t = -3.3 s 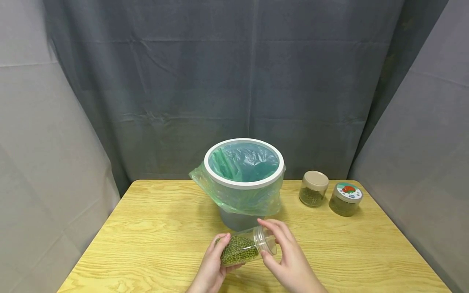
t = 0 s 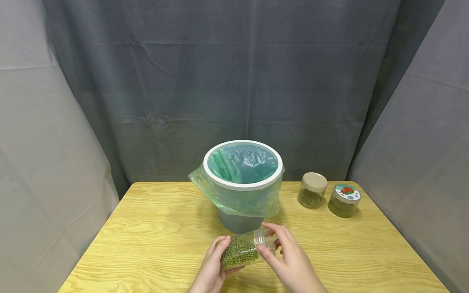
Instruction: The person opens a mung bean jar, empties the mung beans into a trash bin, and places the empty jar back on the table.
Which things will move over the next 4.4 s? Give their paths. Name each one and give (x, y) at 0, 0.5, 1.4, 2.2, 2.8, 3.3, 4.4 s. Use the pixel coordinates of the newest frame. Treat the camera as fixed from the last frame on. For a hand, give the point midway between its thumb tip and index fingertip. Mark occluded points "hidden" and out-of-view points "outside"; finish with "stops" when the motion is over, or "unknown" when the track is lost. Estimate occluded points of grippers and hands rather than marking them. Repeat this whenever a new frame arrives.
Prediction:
clear plastic jar lid: (265, 243) (266, 244) (290, 239) (298, 233) (301, 236) (310, 241) (317, 246)
right hand: (265, 232) (264, 234) (287, 229) (295, 224) (298, 232) (307, 236) (313, 246)

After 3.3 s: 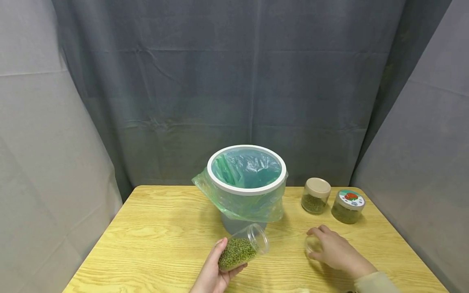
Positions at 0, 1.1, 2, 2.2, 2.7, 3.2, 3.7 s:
clear mung bean jar: (243, 248) (242, 247) (238, 243) (237, 241) (231, 234) (224, 223) (213, 208)
clear plastic jar lid: (314, 247) (321, 252) stops
left hand: (238, 235) (238, 235) (234, 232) (234, 230) (228, 225) (220, 214) (209, 201)
right hand: (311, 242) (317, 252) (304, 221) (304, 212) (304, 178) (296, 160) (285, 155)

